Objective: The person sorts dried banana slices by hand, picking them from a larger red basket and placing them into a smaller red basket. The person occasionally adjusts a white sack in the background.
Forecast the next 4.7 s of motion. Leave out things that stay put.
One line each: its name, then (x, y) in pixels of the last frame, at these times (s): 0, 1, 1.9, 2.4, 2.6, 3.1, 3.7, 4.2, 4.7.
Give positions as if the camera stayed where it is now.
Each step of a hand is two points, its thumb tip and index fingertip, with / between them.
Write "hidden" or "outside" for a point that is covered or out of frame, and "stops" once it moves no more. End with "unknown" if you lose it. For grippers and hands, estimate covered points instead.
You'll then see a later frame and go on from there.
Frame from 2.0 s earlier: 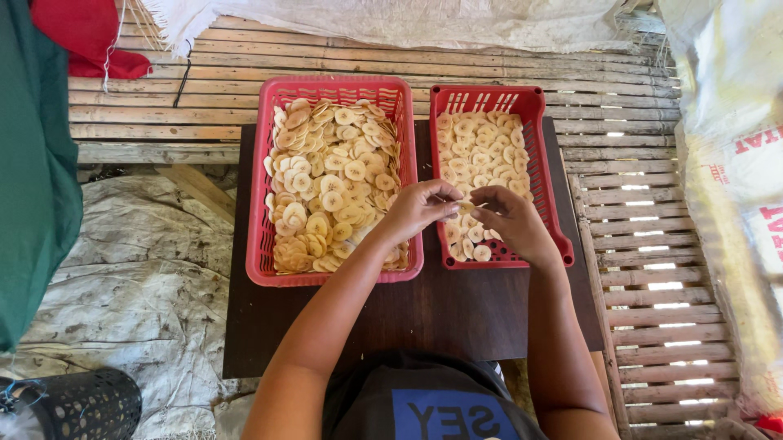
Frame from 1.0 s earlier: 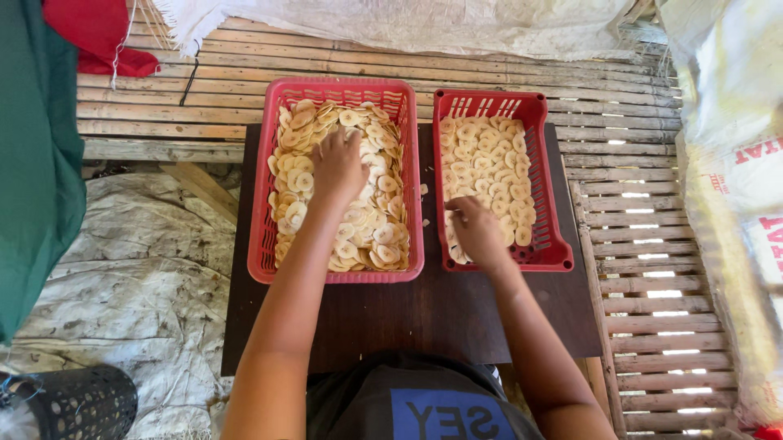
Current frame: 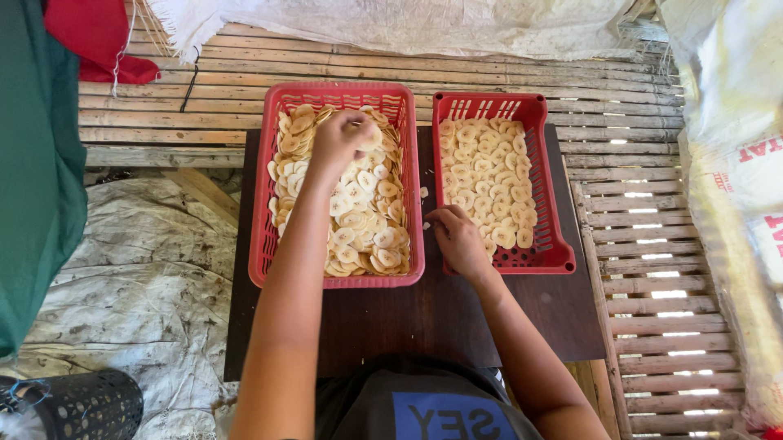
stack of banana slices: (367, 138) (424, 182) (429, 185) (424, 191) (421, 187) (426, 189) (429, 185) (437, 190) (438, 188)
banana slice: hidden hidden hidden (459, 182) (466, 208) hidden hidden hidden hidden
left hand: (374, 129)/(369, 124) (408, 157)/(431, 160) (418, 164)/(440, 172) (430, 178)/(440, 178) (426, 175)/(432, 171) (440, 188)/(439, 181) (444, 193)/(445, 191) stops
right hand: (437, 223)/(429, 216) (418, 193)/(432, 165) (442, 183)/(450, 158) (466, 181)/(467, 178) (476, 205)/(473, 201) (472, 191)/(465, 189) (448, 197)/(448, 175) (470, 187)/(474, 172) (459, 214)/(461, 203)

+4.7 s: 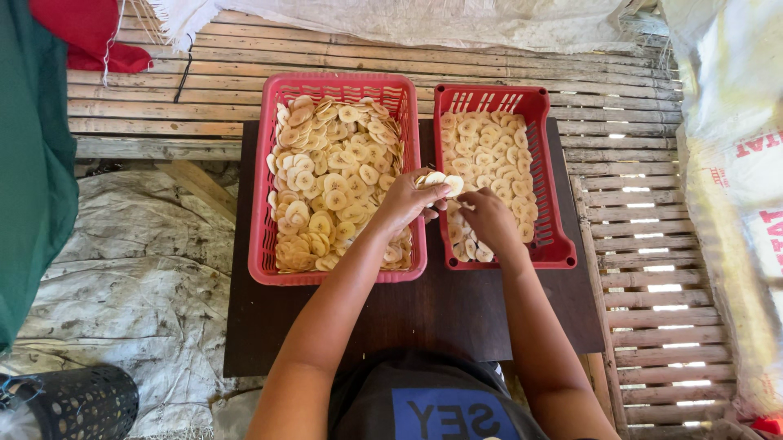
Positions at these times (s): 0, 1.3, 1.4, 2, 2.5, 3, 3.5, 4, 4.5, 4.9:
stack of banana slices: (440, 183) (436, 185) (435, 185) (442, 200) (433, 195) (435, 189) (436, 194) (444, 196) (437, 196) (433, 184)
banana slice: hidden (478, 193) (494, 209) hidden hidden hidden hidden hidden hidden hidden
left hand: (448, 187)/(449, 184) (448, 186)/(453, 184) (445, 180)/(451, 178) (448, 186)/(457, 187) (441, 179)/(449, 185) (445, 186)/(447, 185) (454, 199)/(456, 197) (453, 199)/(453, 199) (456, 206)/(456, 201) (429, 183)/(447, 162)
right hand: (461, 210)/(462, 199) (490, 194)/(488, 193) (505, 209)/(505, 209) (461, 191)/(466, 185) (457, 190)/(463, 186) (538, 233)/(535, 231) (465, 192)/(464, 191) (527, 245)/(533, 240) (465, 204)/(466, 199) (506, 247)/(506, 246)

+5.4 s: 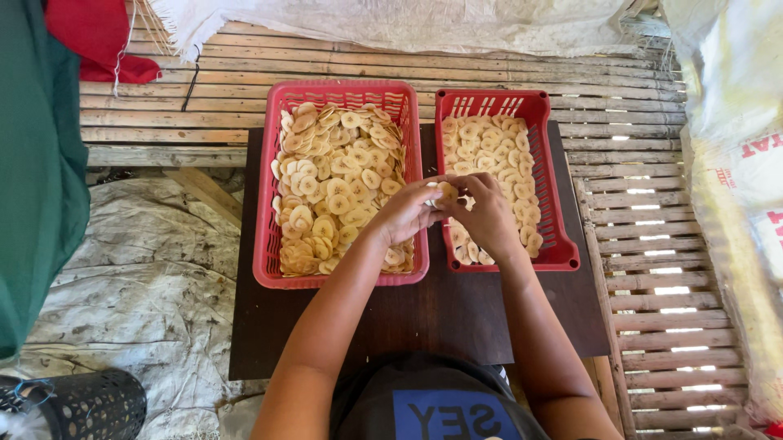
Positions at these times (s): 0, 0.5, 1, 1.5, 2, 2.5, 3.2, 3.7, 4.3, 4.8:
stack of banana slices: (440, 193) (436, 191) (435, 192) (432, 186) (436, 182) (439, 182) (441, 186) (425, 179) (439, 195) (431, 186)
left hand: (440, 187)/(459, 178) (437, 184)/(451, 176) (435, 178)/(440, 179) (436, 176)/(439, 180) (440, 182)/(441, 176) (442, 182)/(444, 176) (447, 190)/(449, 179) (427, 173)/(438, 160) (434, 176)/(454, 175) (441, 183)/(450, 174)
right hand: (444, 203)/(454, 180) (447, 194)/(452, 178) (451, 195)/(454, 189) (514, 239)/(512, 235) (466, 224)/(459, 221) (456, 224)/(451, 220) (465, 199)/(461, 188) (538, 235)/(535, 235) (452, 201)/(456, 178) (436, 208)/(447, 181)

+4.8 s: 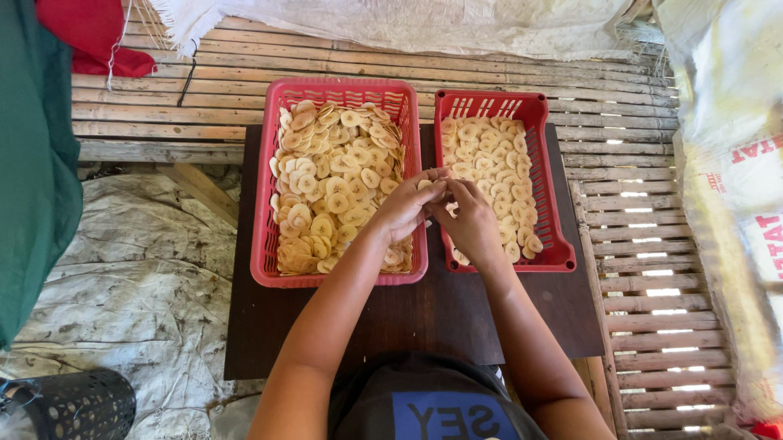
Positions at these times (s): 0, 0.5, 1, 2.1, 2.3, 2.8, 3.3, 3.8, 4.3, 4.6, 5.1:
stack of banana slices: (429, 185) (432, 188) (425, 183) (435, 186) (434, 183) (439, 191) (437, 188) (445, 190) stops
banana slice: hidden hidden hidden (491, 211) (524, 246) hidden hidden hidden hidden hidden hidden
left hand: (439, 182)/(448, 173) (433, 174)/(443, 175) (436, 180)/(443, 172) (439, 183)/(444, 183) (442, 184)/(443, 183) (449, 200)/(457, 194) (435, 174)/(459, 180) (436, 176)/(456, 188) (433, 176)/(451, 193) (439, 183)/(454, 189) (440, 184)/(444, 186)
right hand: (435, 207)/(445, 180) (443, 200)/(446, 189) (515, 238)/(516, 238) (497, 208)/(502, 205) (527, 239)/(528, 237) (471, 202)/(471, 189) (516, 226)/(519, 224) (458, 197)/(461, 177) (453, 196)/(453, 184) (458, 195)/(459, 187) (486, 234)/(485, 232)

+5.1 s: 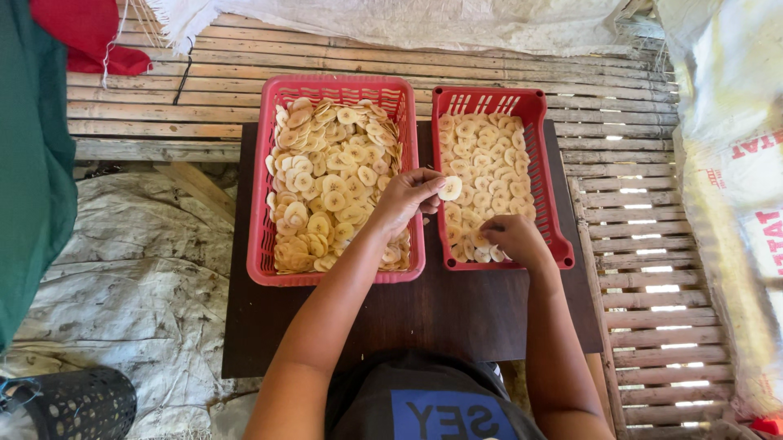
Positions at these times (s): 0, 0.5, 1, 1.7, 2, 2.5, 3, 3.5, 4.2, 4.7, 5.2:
small stack of banana slices: hidden hidden hidden (429, 185) (443, 189) (437, 186) (458, 201) hidden hidden hidden hidden
handful of banana slices: hidden hidden hidden hidden hidden hidden hidden hidden hidden (375, 155) (381, 127)
banana slice: hidden (476, 218) (492, 217) hidden hidden hidden hidden hidden hidden hidden hidden
left hand: (440, 182)/(443, 183) (449, 190)/(455, 186) (353, 174)/(345, 149) (432, 191)/(437, 168) (447, 190)/(444, 185) (439, 196)/(442, 182) (458, 215)/(462, 191) (348, 148)/(342, 138) (373, 177)/(365, 149) (370, 169)/(367, 156) (387, 127)/(382, 144)
right hand: (485, 232)/(485, 230) (484, 219)/(485, 209) (489, 215)/(490, 212) (449, 187)/(436, 186) (458, 193)/(454, 189) (465, 231)/(466, 228) (467, 208)/(466, 201) (463, 226)/(463, 218) (445, 221)/(445, 216) (443, 223)/(444, 219) (449, 210)/(446, 204)

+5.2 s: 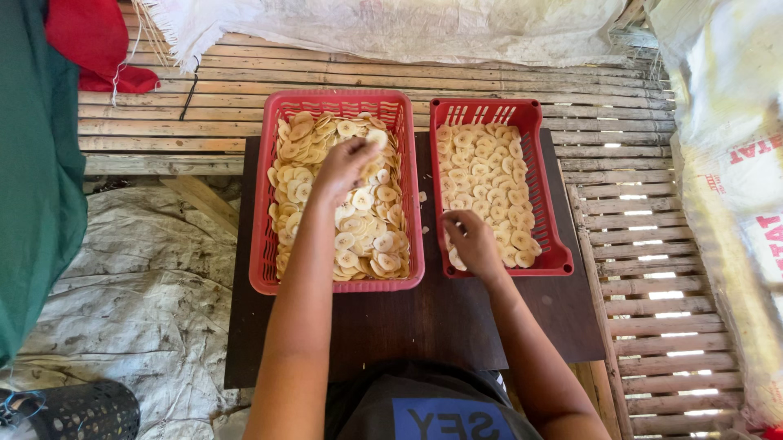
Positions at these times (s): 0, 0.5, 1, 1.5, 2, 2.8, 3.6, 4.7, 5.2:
handful of banana slices: (374, 141) (419, 193) (407, 184) (420, 197) (412, 185) (434, 184) (449, 188) (457, 190) hidden
left hand: (380, 141)/(376, 157) (428, 169)/(436, 180) (409, 163)/(414, 166) (425, 176)/(426, 175) (405, 163)/(414, 162) (429, 182)/(432, 176) (450, 186)/(460, 175) (443, 208)/(456, 170) (426, 169)/(430, 149)
right hand: (444, 220)/(441, 215) (469, 194)/(472, 193) (458, 194)/(458, 180) (445, 182)/(442, 182) (475, 193)/(481, 187) (491, 192)/(487, 188) (499, 191)/(499, 186) (468, 203)/(474, 187) (485, 198)/(483, 197)

